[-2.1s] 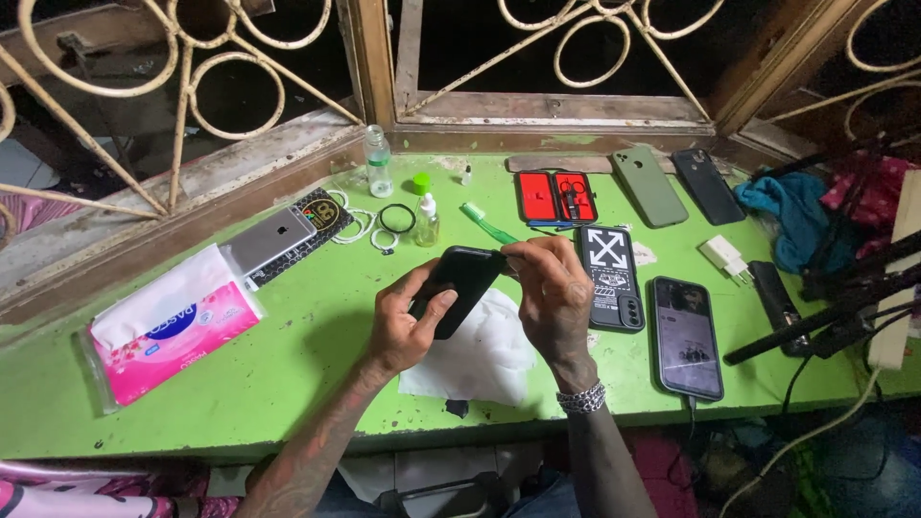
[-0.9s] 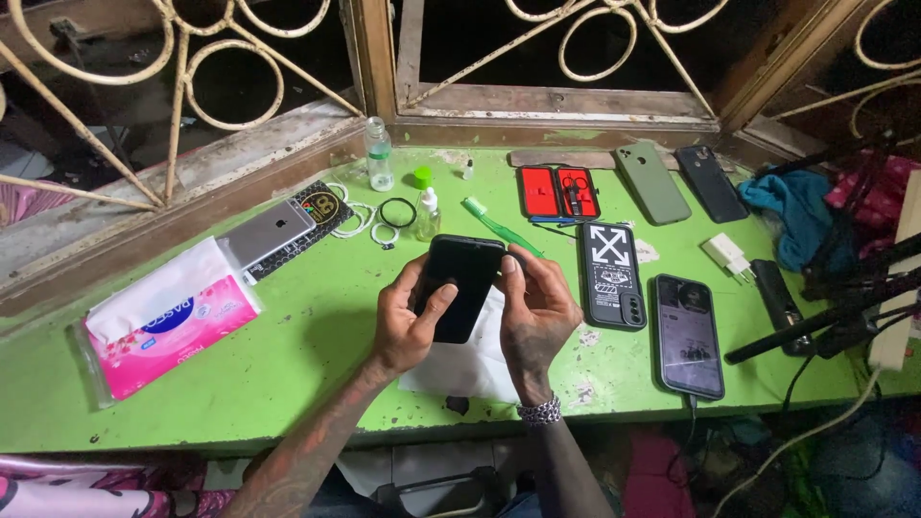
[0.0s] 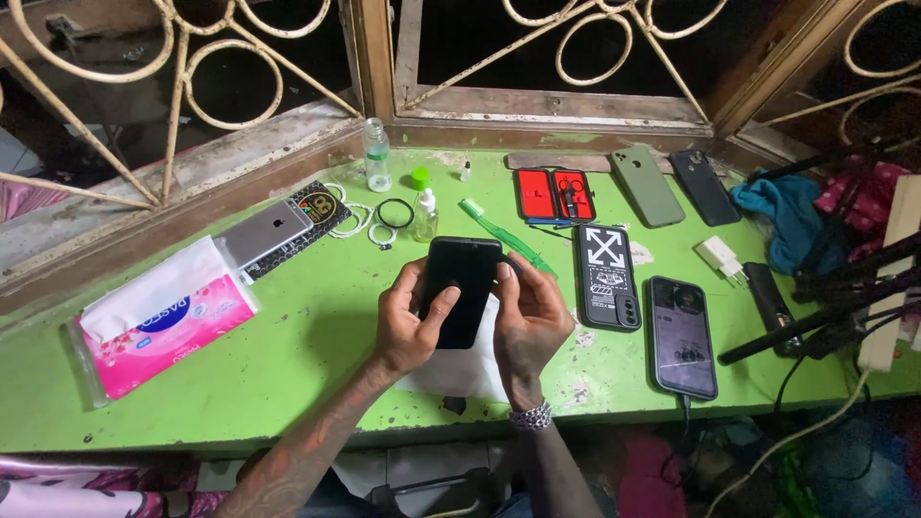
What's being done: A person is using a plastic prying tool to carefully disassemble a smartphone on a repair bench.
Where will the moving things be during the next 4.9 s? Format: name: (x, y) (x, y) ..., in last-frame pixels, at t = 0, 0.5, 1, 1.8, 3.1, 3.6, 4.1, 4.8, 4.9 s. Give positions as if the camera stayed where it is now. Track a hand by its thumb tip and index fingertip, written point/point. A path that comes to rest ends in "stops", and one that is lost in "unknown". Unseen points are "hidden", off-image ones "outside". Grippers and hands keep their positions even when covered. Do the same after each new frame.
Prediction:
purple smartphone with black screen: (459, 289) (458, 290) (451, 285) (439, 275) (435, 272) (429, 268) (425, 264) (461, 288) (461, 289)
small blue plastic prying pick: (505, 262) (502, 270) (497, 279) (488, 293) (493, 312) (493, 311) (499, 297) (535, 277) (534, 276)
left hand: (455, 292)/(450, 271) (457, 291)/(448, 269) (454, 287)/(440, 267) (440, 276)/(424, 258) (433, 276)/(418, 253) (428, 272)/(411, 251) (421, 264)/(405, 247) (456, 298)/(442, 277) (454, 302)/(442, 278)
right hand: (504, 267)/(512, 255) (498, 270)/(506, 261) (491, 278)/(496, 270) (484, 295)/(486, 284) (491, 316)/(492, 304) (493, 314)/(490, 302) (495, 299)/(491, 292) (533, 281)/(538, 271) (534, 283)/(538, 273)

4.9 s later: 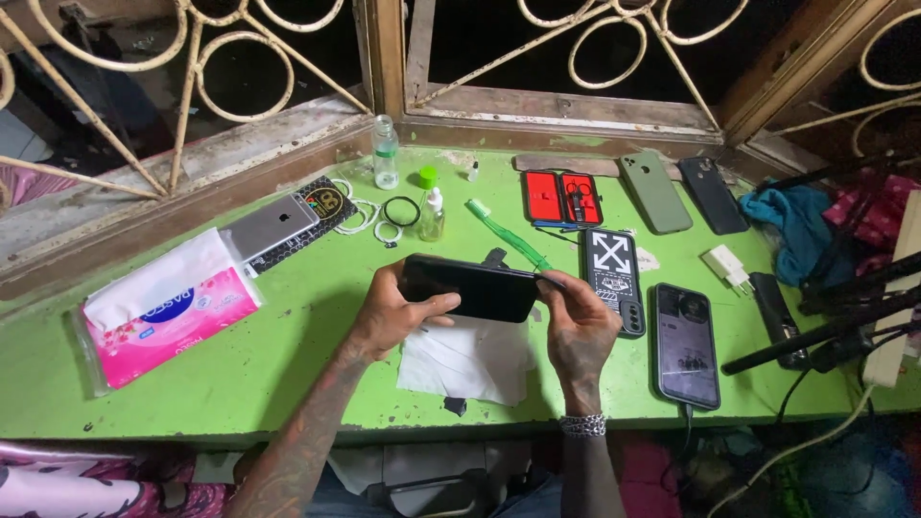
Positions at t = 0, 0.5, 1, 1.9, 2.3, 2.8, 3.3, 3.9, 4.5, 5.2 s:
purple smartphone with black screen: (469, 288) (473, 288) (475, 291) (473, 292) (471, 313) (470, 304) stops
small blue plastic prying pick: (543, 278) (547, 279) (553, 283) (544, 303) (511, 307) (522, 303) hidden hidden hidden (519, 283)
left hand: (462, 301)/(450, 276) (471, 296)/(459, 272) (470, 300)/(460, 276) (457, 293)/(439, 244) (482, 320)/(481, 291) (476, 316)/(472, 289) (477, 314)/(472, 285) (470, 307)/(465, 287) stops
right hand: (542, 284)/(547, 275) (559, 283)/(550, 272) (565, 284)/(557, 272) (530, 301)/(540, 293) (506, 312)/(514, 303) (521, 310)/(523, 297) (518, 298)/(514, 285) (524, 289)/(511, 284) (523, 287)/(514, 282) (532, 285)/(520, 280)

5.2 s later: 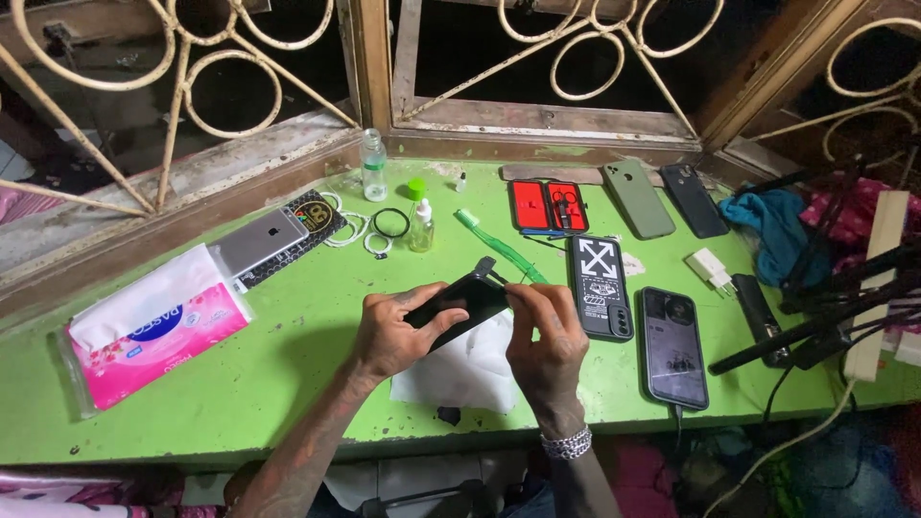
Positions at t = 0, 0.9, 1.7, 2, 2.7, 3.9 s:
small blue plastic prying pick: (507, 291) (499, 268) (501, 264) (500, 263) (502, 264) (483, 303)
left hand: (461, 313)/(449, 296) (468, 301)/(456, 286) (466, 298)/(463, 284) (469, 298)/(467, 284) (462, 291)/(461, 278) (449, 282)/(444, 269)
right hand: (519, 292)/(508, 288) (520, 279)/(504, 258) (514, 273)/(510, 260) (511, 269)/(506, 257) (511, 274)/(504, 265) (478, 309)/(481, 297)

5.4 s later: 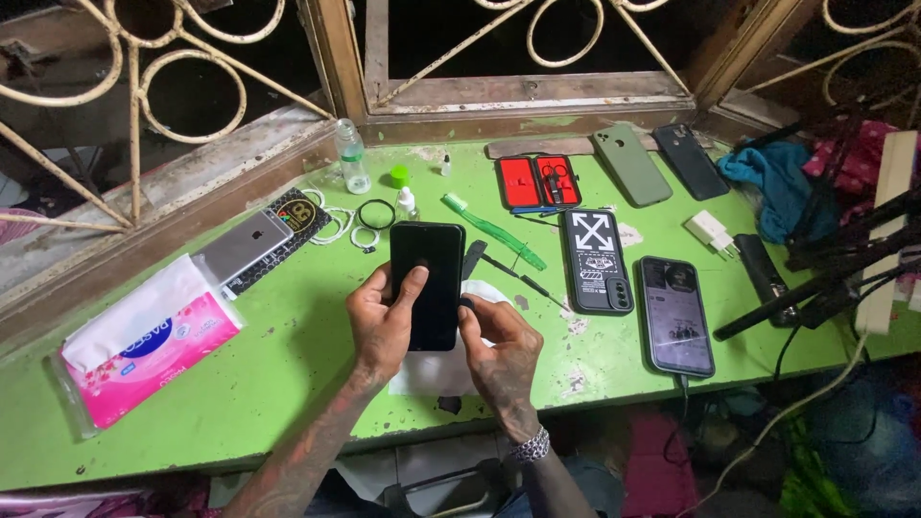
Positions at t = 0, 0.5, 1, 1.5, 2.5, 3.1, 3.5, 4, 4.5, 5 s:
purple smartphone with black screen: (427, 286) (417, 281) (417, 284) (425, 287) (425, 288) (428, 290) (424, 292) (407, 277) (408, 296) (447, 298)
small blue plastic prying pick: (465, 302) (511, 309) hidden hidden hidden hidden hidden hidden hidden hidden
left hand: (428, 268)/(422, 255) (411, 260)/(407, 245) (408, 259)/(412, 248) (418, 260)/(421, 251) (421, 271)/(420, 251) (453, 296)/(404, 241) (450, 290)/(411, 241) (428, 287)/(405, 244) (399, 295)/(403, 240) (420, 293)/(427, 276)
right hand: (462, 307)/(465, 293) (513, 318)/(516, 302) (470, 294)/(463, 279) (455, 299)/(447, 288) (452, 307)/(446, 293) (450, 311)/(442, 299) (448, 303)/(440, 295) (428, 305)/(419, 297) (422, 363)/(431, 291) (475, 362)/(478, 292)

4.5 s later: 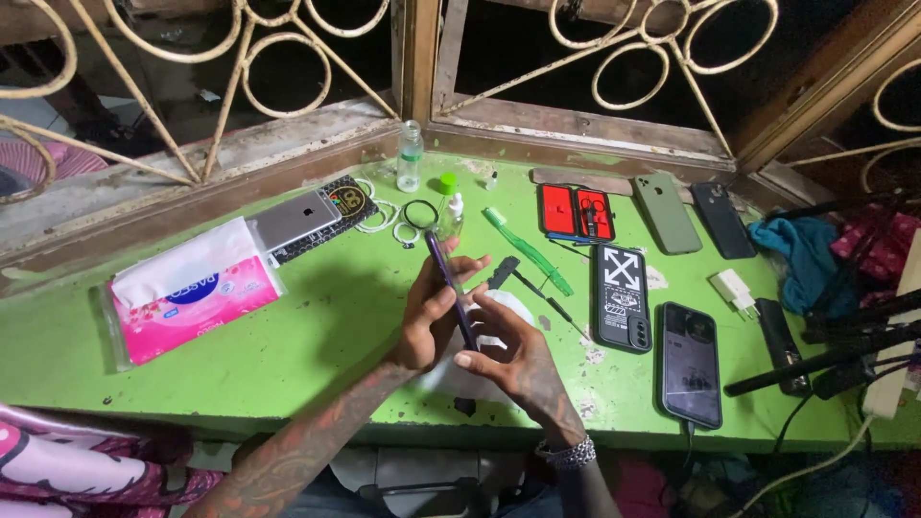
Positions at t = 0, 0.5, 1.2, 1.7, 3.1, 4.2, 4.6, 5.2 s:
purple smartphone with black screen: (453, 294) (484, 304) (464, 325) stops
left hand: (449, 291)/(458, 242) (462, 294)/(466, 280) (436, 358)/(424, 288) (428, 353)/(421, 292) (427, 333)/(419, 295) (431, 331)/(419, 294) (432, 327)/(421, 295) (431, 340)/(421, 285)
right hand: (457, 358)/(471, 294) (500, 369)/(512, 304) (495, 372)/(492, 316) (490, 375)/(490, 319) (479, 346)/(488, 307) (479, 343)/(482, 310) (464, 369)/(465, 306) (460, 359)/(465, 311)

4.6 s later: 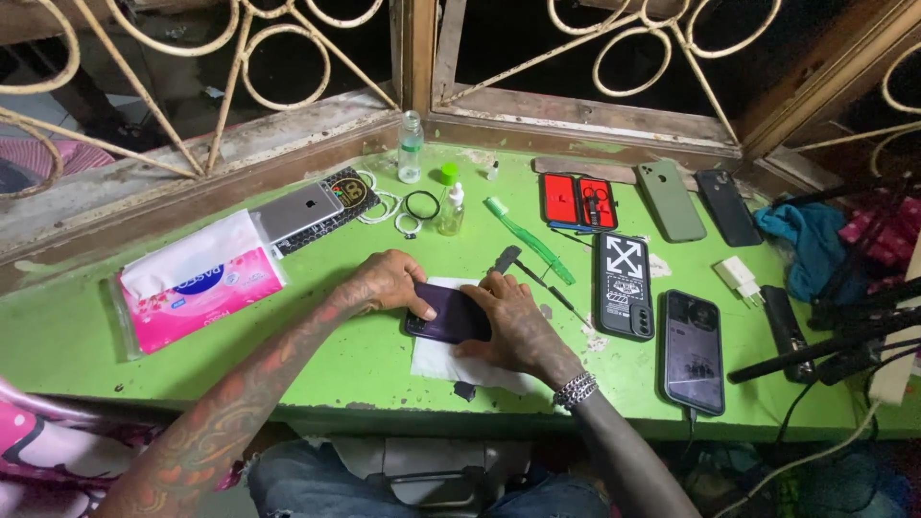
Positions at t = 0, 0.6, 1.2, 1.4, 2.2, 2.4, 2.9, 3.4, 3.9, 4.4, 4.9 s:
purple smartphone with black screen: (458, 317) (457, 315) (455, 314) (455, 315) (456, 308) (457, 309) (455, 308) (456, 307) (455, 307) (455, 301) (456, 296)
left hand: (432, 317)/(421, 285) (430, 329)/(421, 275) (416, 345)/(418, 275) (417, 340)/(418, 272) (423, 332)/(421, 276) (425, 330)/(423, 278) (421, 333)/(420, 270) (423, 331)/(423, 271) (425, 328)/(418, 270) (425, 320)/(422, 279) (430, 306)/(429, 276)
right hand: (463, 357)/(464, 295) (459, 348)/(465, 300) (461, 345)/(464, 305) (459, 342)/(465, 301) (464, 332)/(469, 302) (463, 334)/(468, 302) (463, 336)/(466, 304) (461, 335)/(465, 304) (464, 332)/(468, 304) (467, 322)/(469, 296) (469, 314)/(470, 296)

